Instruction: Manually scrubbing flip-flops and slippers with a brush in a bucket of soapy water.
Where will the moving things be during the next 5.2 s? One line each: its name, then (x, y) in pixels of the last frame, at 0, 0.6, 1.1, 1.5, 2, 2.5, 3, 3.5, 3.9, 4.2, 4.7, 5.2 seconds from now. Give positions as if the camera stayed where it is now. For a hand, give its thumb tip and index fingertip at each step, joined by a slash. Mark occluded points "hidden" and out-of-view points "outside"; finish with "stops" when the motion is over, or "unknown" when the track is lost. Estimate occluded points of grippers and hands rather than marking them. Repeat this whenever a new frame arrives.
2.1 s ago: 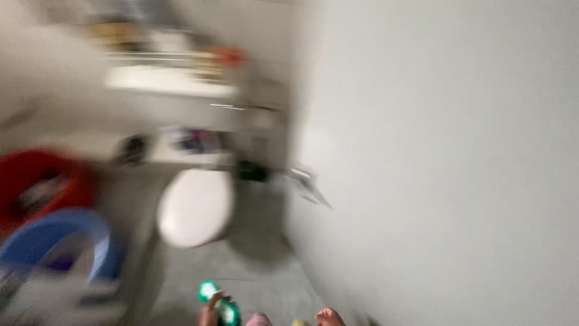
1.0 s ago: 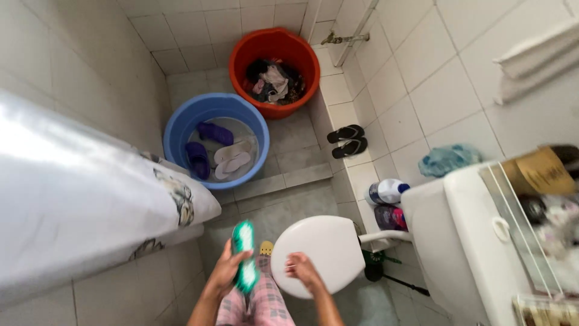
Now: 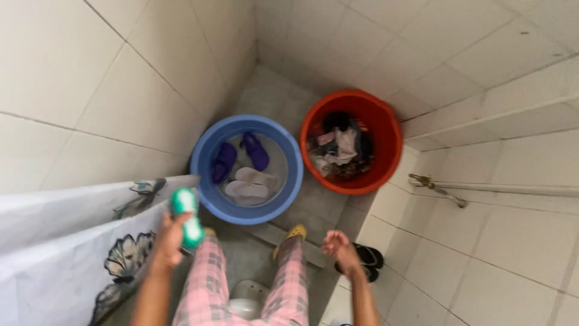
green scrub brush: (187, 218) (250, 179) (243, 164) (237, 161) (231, 162) (229, 161) (230, 159) (229, 162) stops
left hand: (190, 214)/(185, 207) (255, 177)/(247, 170) (248, 166)/(241, 156) (242, 163)/(234, 157) (237, 162)/(228, 153) (234, 162)/(227, 156) (233, 160)/(227, 154) (233, 162)/(228, 155) (235, 163)/(230, 157) (234, 162)/(228, 157) (233, 166)/(228, 161) (234, 167)/(228, 165)
right hand: (335, 236)/(330, 233) (274, 178)/(276, 170) (257, 185)/(257, 180) (248, 184)/(251, 185) (240, 182)/(242, 178) (239, 168)/(242, 170) (231, 166)/(234, 165) (256, 217)/(259, 214) (270, 210)/(272, 213) (248, 160)/(248, 163) (259, 167)/(256, 168) (257, 170)/(253, 168)

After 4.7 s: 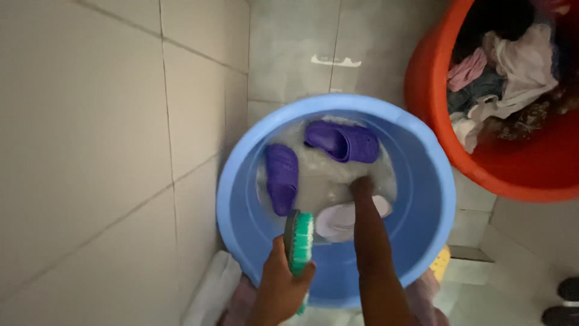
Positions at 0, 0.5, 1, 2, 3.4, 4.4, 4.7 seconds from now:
green scrub brush: (300, 256) (300, 249) (315, 258) (322, 239) (338, 233) (343, 233) (363, 235)
tan soap bar: hidden (341, 197) (346, 203) (343, 264) (349, 248) (507, 289) outside
left hand: (313, 265)/(294, 243) (314, 256)/(294, 242) (330, 262)/(307, 244) (328, 245)/(306, 217) (346, 251)/(317, 221) (349, 246)/(334, 217) (366, 248)/(356, 217)
right hand: (338, 173)/(332, 173) (342, 191)/(332, 186) (345, 201)/(344, 185) (345, 260)/(346, 236) (360, 228)/(337, 223) (547, 308)/(501, 262) outside

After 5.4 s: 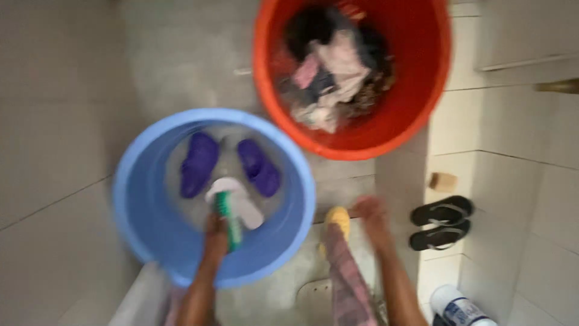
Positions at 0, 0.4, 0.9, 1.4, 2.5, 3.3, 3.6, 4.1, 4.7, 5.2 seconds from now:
green scrub brush: (227, 219) (265, 233) (272, 224) (246, 228) (204, 172) (228, 164) (278, 196) (220, 201) (202, 153) (207, 178)
white flip-flop: (239, 201) (239, 201) (228, 189) (212, 231) (187, 230) (197, 227) (175, 230) (193, 236) (201, 232) (192, 237)
left hand: (223, 217)/(220, 210) (253, 237)/(252, 239) (254, 200)/(256, 200) (215, 245)/(217, 229) (187, 225)/(204, 225) (199, 225)/(210, 222) (179, 225)/(184, 214) (200, 230)/(204, 216) (207, 243)/(212, 224) (200, 245)/(213, 232)
right hand: (361, 207)/(363, 199) (256, 229)/(254, 230) (261, 219)/(266, 220) (245, 227)/(245, 214) (205, 188)/(207, 166) (230, 170)/(235, 160) (265, 197)/(275, 185) (221, 208)/(224, 190) (209, 172)/(210, 148) (212, 192)/(213, 169)

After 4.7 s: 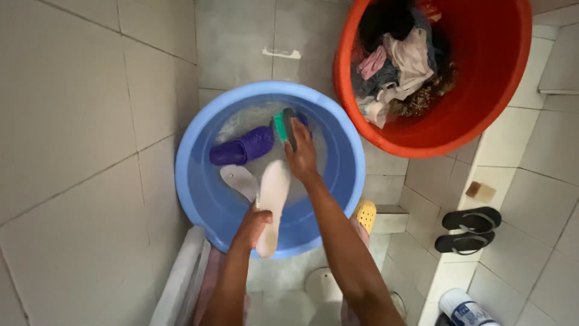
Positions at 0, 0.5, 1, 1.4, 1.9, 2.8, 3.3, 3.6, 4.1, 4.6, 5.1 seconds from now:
green scrub brush: (286, 132) (287, 157) (277, 195) (282, 172) (296, 179) (283, 159) (270, 190) (289, 161) (309, 200) (274, 226) (271, 177)
white flip-flop: (271, 207) (265, 211) (262, 211) (264, 207) (272, 220) (265, 223) (262, 226) (263, 228) (252, 224) (246, 213) (268, 210)
left hand: (269, 219)/(272, 202) (266, 220)/(274, 210) (263, 212)/(269, 204) (257, 199)/(273, 205) (268, 208)/(280, 213) (261, 201)/(276, 206) (263, 212)/(274, 209) (263, 220)/(275, 209) (258, 214)/(255, 208) (239, 194)/(247, 200) (262, 187)/(271, 182)
right hand: (288, 152)/(295, 128) (289, 171)/(294, 149) (288, 194)/(290, 177) (289, 182)/(292, 160) (296, 176)/(300, 154) (281, 168)/(288, 143) (281, 183)/(280, 160) (285, 168)/(291, 145) (303, 193)/(309, 191) (277, 216)/(281, 201) (270, 190)/(280, 168)

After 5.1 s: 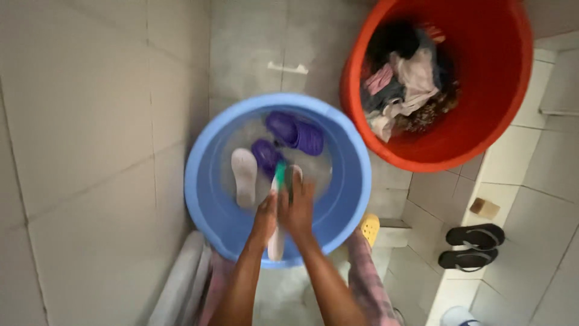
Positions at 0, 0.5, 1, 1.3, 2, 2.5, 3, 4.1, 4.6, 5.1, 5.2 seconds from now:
green scrub brush: (284, 183) (271, 179) (273, 196) (275, 199) (277, 169) (278, 176) (276, 193) (275, 237) (324, 168) (319, 204) (315, 212)
white flip-flop: (278, 216) (279, 190) (279, 187) (280, 191) (279, 205) (279, 216) (274, 218) (276, 217) (286, 224) (280, 210) (279, 202)
left hand: (272, 192)/(280, 188) (267, 191)/(275, 188) (256, 184)/(272, 180) (257, 184)/(275, 181) (262, 191)/(278, 188) (266, 197)/(281, 199) (260, 198)/(275, 198) (258, 205)/(278, 209) (273, 202)/(293, 214) (263, 206)/(282, 206) (263, 207)/(270, 198)
right hand: (283, 195)/(293, 175) (276, 195)/(282, 171) (275, 215)/(275, 189) (278, 207)/(280, 180) (284, 180)/(280, 158) (292, 178)/(288, 157) (288, 193)/(284, 176) (277, 247)/(282, 219) (321, 163)/(330, 145) (308, 207)/(306, 197) (307, 208)/(304, 208)

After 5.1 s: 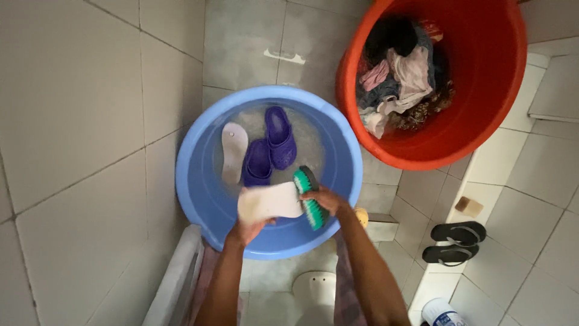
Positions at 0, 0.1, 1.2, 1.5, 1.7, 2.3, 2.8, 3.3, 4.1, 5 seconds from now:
green scrub brush: (310, 197) (306, 205) (285, 142) (291, 140) (281, 163) (281, 175) (288, 167) (282, 168) (309, 145) (308, 175)
white flip-flop: (271, 202) (271, 194) (279, 225) (280, 225) (273, 228) (271, 227) (278, 231) (278, 230) (274, 232) (263, 227)
left hand: (255, 197)/(274, 198) (255, 198)/(262, 189) (274, 202)/(276, 188) (278, 200)/(281, 187) (274, 196)/(277, 184) (269, 196)/(278, 185) (273, 198)/(282, 193) (275, 195)/(284, 188) (278, 203)/(285, 191) (262, 208)/(277, 204)
right hand: (300, 200)/(298, 190) (298, 201)/(296, 200) (281, 160)/(295, 137) (286, 158)/(298, 133) (282, 177)/(287, 152) (289, 188)/(287, 164) (285, 185)/(287, 158) (279, 179)/(289, 150) (306, 155)/(317, 131) (304, 167)/(314, 155)

